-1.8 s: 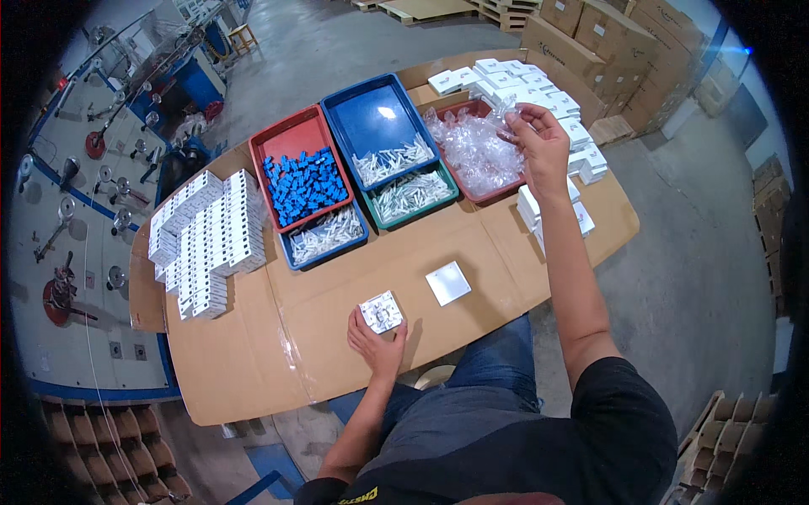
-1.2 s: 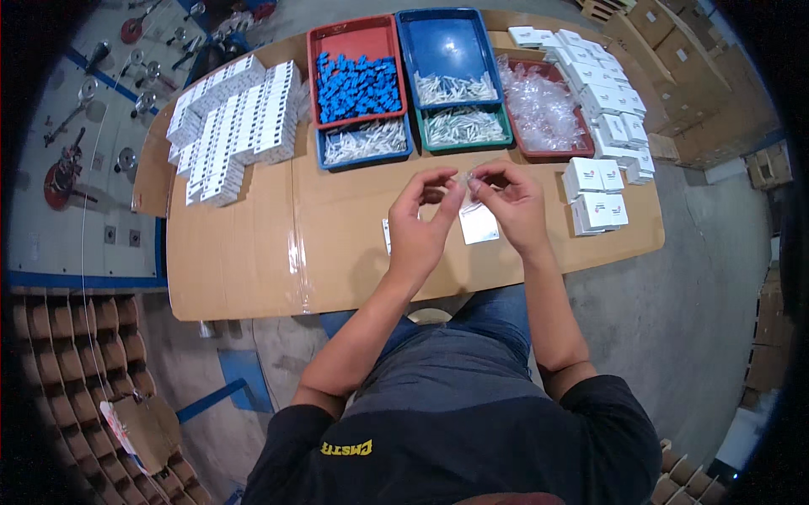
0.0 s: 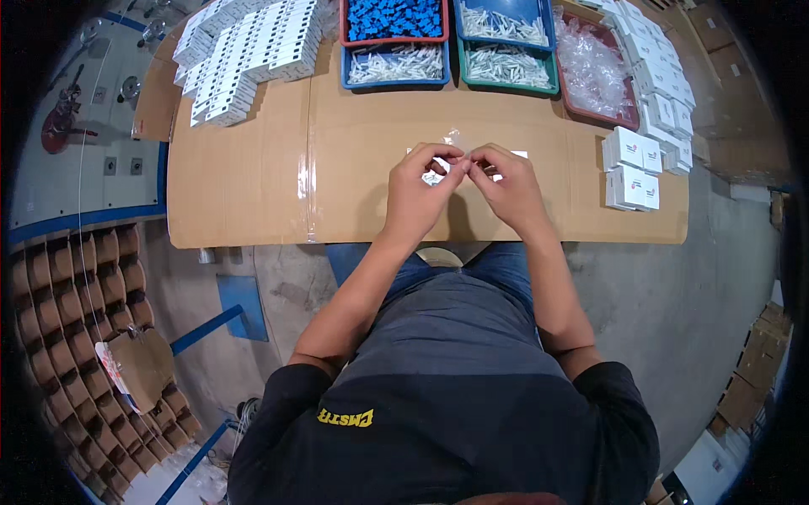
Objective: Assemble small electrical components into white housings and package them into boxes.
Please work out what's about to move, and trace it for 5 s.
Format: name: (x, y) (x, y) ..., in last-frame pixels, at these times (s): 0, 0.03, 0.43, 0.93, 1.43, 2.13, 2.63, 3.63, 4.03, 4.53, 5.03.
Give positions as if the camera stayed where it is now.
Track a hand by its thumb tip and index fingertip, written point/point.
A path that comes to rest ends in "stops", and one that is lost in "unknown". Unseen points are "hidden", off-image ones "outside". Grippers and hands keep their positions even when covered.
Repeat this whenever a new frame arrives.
small clear plastic bag: (455, 146) (454, 146) (453, 152) (437, 156) (432, 163) (434, 169) (428, 171) (435, 179) (441, 188) (441, 185) (418, 185)
left hand: (460, 163)/(457, 158) (461, 166)/(458, 161) (452, 166)/(448, 164) (433, 153)/(439, 150) (418, 153)/(419, 147) (428, 164)/(430, 142) (412, 158)/(418, 146) (443, 193)/(436, 161) (453, 207)/(444, 169) (451, 200)/(443, 163) (425, 189)/(427, 174)
right hand: (468, 164)/(469, 160) (466, 167)/(468, 160) (470, 157)/(467, 154) (458, 168)/(464, 149) (454, 167)/(454, 160) (448, 170)/(441, 167) (447, 175)/(441, 170) (454, 168)/(444, 160) (451, 175)/(434, 169) (449, 188)/(438, 191) (502, 86)/(498, 84)

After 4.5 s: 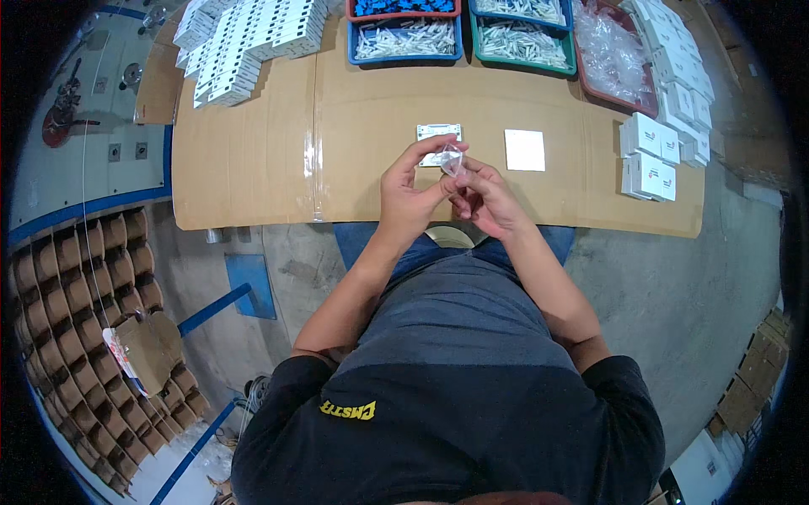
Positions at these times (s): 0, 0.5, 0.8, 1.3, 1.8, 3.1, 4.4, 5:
small clear plastic bag: (453, 164) (429, 163) (437, 178) (435, 179) (445, 172) (444, 149) (439, 169) (441, 168)
small white plastic plug with screw: hidden hidden hidden (532, 12) (562, 2) (451, 137) hidden hidden
left hand: (462, 180)/(455, 141) (436, 167)/(439, 152) (442, 178)/(449, 167) (447, 185)/(442, 164) (460, 184)/(454, 158) (458, 157)/(450, 126) (456, 174)/(448, 147) (454, 177)/(449, 150)
right hand: (461, 167)/(449, 170) (518, 63)/(514, 62) (539, 16)/(538, 14) (535, 12)/(535, 11) (571, 4)/(563, 0) (464, 143)/(461, 135) (523, 63)/(521, 60) (535, 46)/(533, 42)

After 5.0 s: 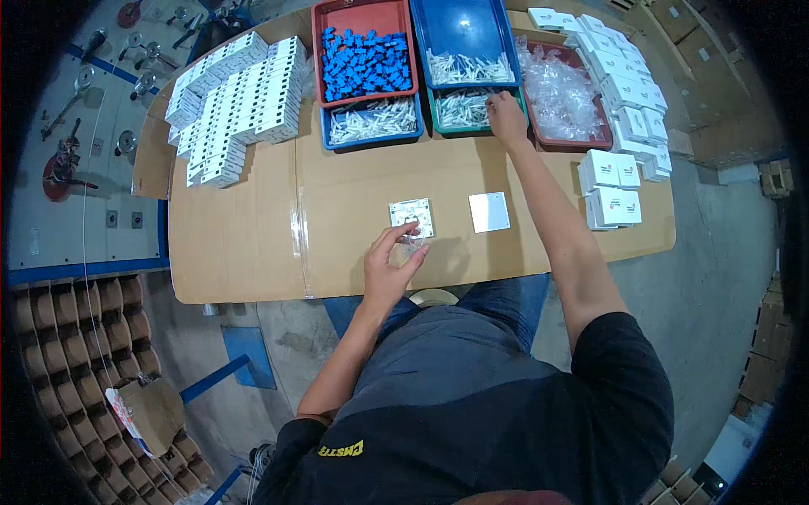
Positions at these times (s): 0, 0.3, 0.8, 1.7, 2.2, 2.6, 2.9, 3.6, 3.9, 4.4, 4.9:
small clear plastic bag: (412, 242) (417, 244) (412, 242) (418, 225) (409, 230) (405, 239) (403, 244) (402, 240) (395, 228) stops
small white plastic plug with screw: hidden (484, 113) (489, 111) (435, 204) (410, 220) hidden hidden hidden hidden hidden hidden
small white plastic plug with screw: hidden hidden hidden hidden hidden hidden hidden (419, 120) (413, 180) (400, 223) (407, 216)
left hand: (425, 249)/(417, 225) (430, 250)/(422, 226) (426, 249)/(418, 226) (431, 235)/(419, 209) (424, 237)/(410, 215) (410, 245)/(411, 223) (412, 248)/(410, 229) (411, 243)/(406, 226) (408, 233)/(393, 210) stops
right hand: (490, 106)/(488, 102) (485, 114)/(486, 108) (490, 112)/(489, 107) (443, 198)/(441, 187) (421, 215)/(418, 206) (413, 157)/(412, 154) (417, 120)/(411, 118) (420, 120)/(420, 116) (413, 182)/(413, 174) (407, 224)/(407, 217) (413, 212)/(413, 207)

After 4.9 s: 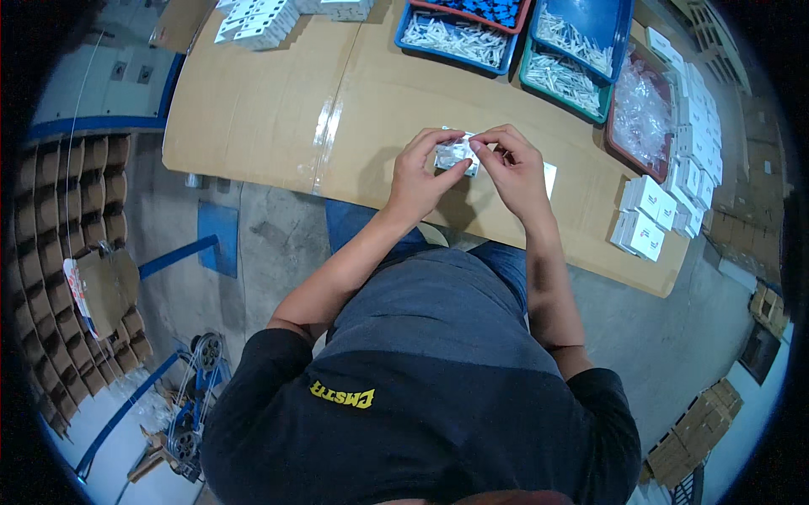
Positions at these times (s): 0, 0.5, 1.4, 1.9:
small white plastic plug with screw: hidden hidden (585, 105) (474, 154)
left hand: (466, 163)/(460, 136) (457, 175)/(454, 153) (456, 173)/(452, 149) (475, 172)/(474, 145)
right hand: (475, 147)/(475, 141) (580, 105)/(581, 101) (582, 103)/(585, 101) (482, 157)/(484, 149)

